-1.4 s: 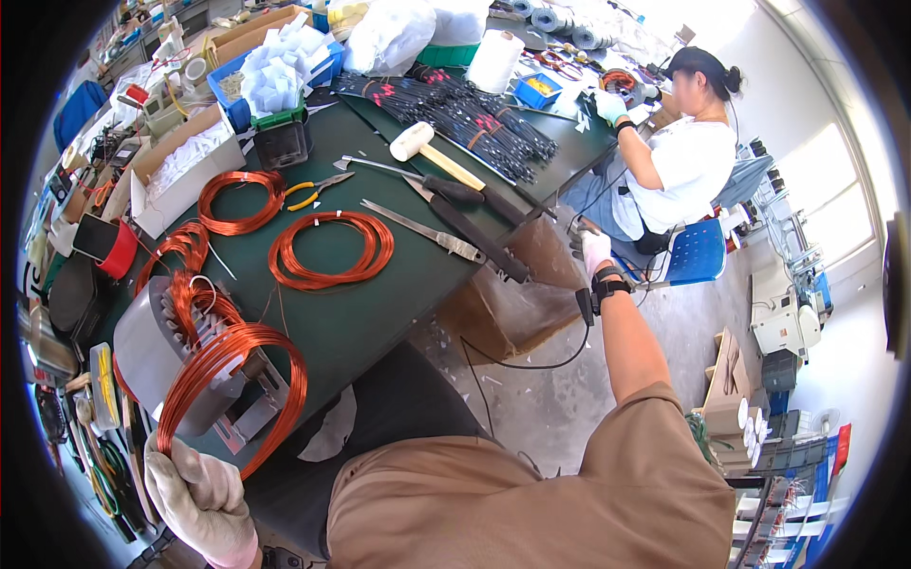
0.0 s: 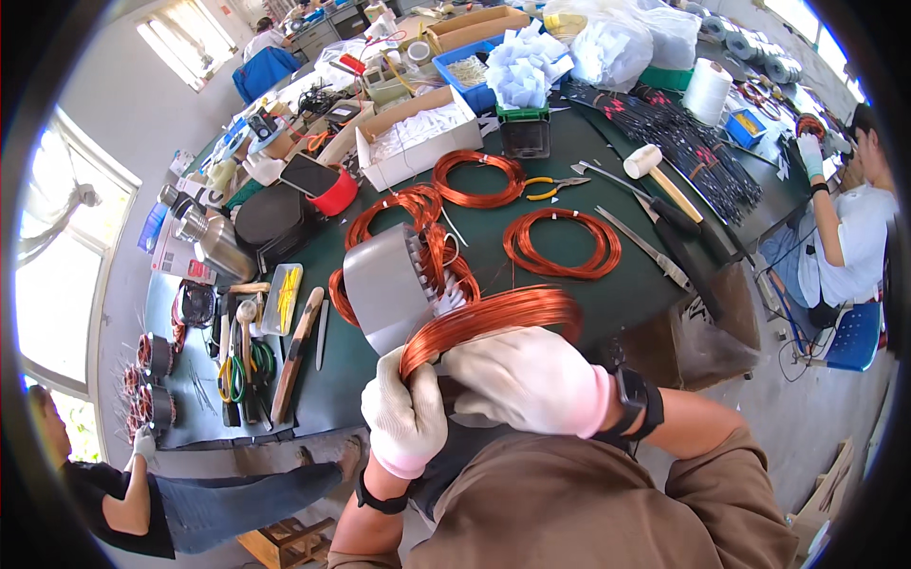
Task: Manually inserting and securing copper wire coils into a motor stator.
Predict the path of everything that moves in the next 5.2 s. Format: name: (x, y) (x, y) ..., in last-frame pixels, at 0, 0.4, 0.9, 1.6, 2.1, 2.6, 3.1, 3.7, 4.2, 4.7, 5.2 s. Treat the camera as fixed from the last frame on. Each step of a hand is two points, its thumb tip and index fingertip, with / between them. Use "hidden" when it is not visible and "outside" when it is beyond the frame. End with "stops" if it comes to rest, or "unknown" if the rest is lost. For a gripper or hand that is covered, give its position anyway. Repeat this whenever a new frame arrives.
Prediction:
copper wire coil: (491, 321) (466, 328) (482, 321) (477, 279) (479, 284) (473, 281) (463, 292) (401, 316) (442, 296) (444, 294) (423, 321)
left hand: (423, 363)/(421, 347) (401, 363)/(396, 335) (376, 378)/(382, 342) (364, 410)/(361, 365) (389, 405)/(389, 342) (388, 419)/(384, 351) (364, 336)/(350, 305) (375, 318)/(378, 302) (387, 309)/(390, 293) stops
right hand: (472, 415)/(463, 392) (475, 423)/(463, 405) (491, 382)/(469, 275) (464, 325)/(489, 247) (457, 329)/(483, 253) (470, 342)/(459, 290) (466, 297)/(473, 258) (494, 286)/(466, 258) (535, 260)/(511, 241) (540, 248)/(516, 234) (520, 276)/(507, 265)

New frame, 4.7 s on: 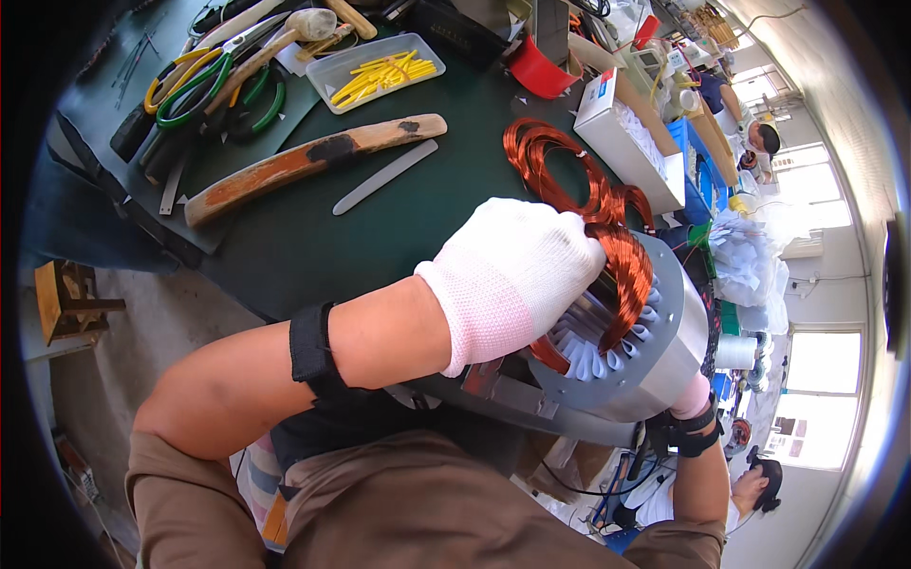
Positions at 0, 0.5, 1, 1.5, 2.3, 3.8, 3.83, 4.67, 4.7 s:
copper wire coil: (562, 306) (526, 308) (564, 340) (500, 289) (555, 320) (553, 322) (552, 322) (537, 324) (535, 324)
left hand: (542, 286)/(558, 273) (530, 274)/(550, 269) (501, 260)/(526, 234) (506, 269)/(518, 262) (539, 285)/(554, 279) (551, 277)/(557, 248) stops
right hand: (640, 357)/(639, 329) (611, 357)/(613, 341) (653, 409)/(656, 404) (671, 425)/(681, 409) (670, 390)/(673, 374) (659, 401)/(658, 381) (660, 400)/(659, 379) (643, 397)/(641, 379) (643, 397)/(642, 379)

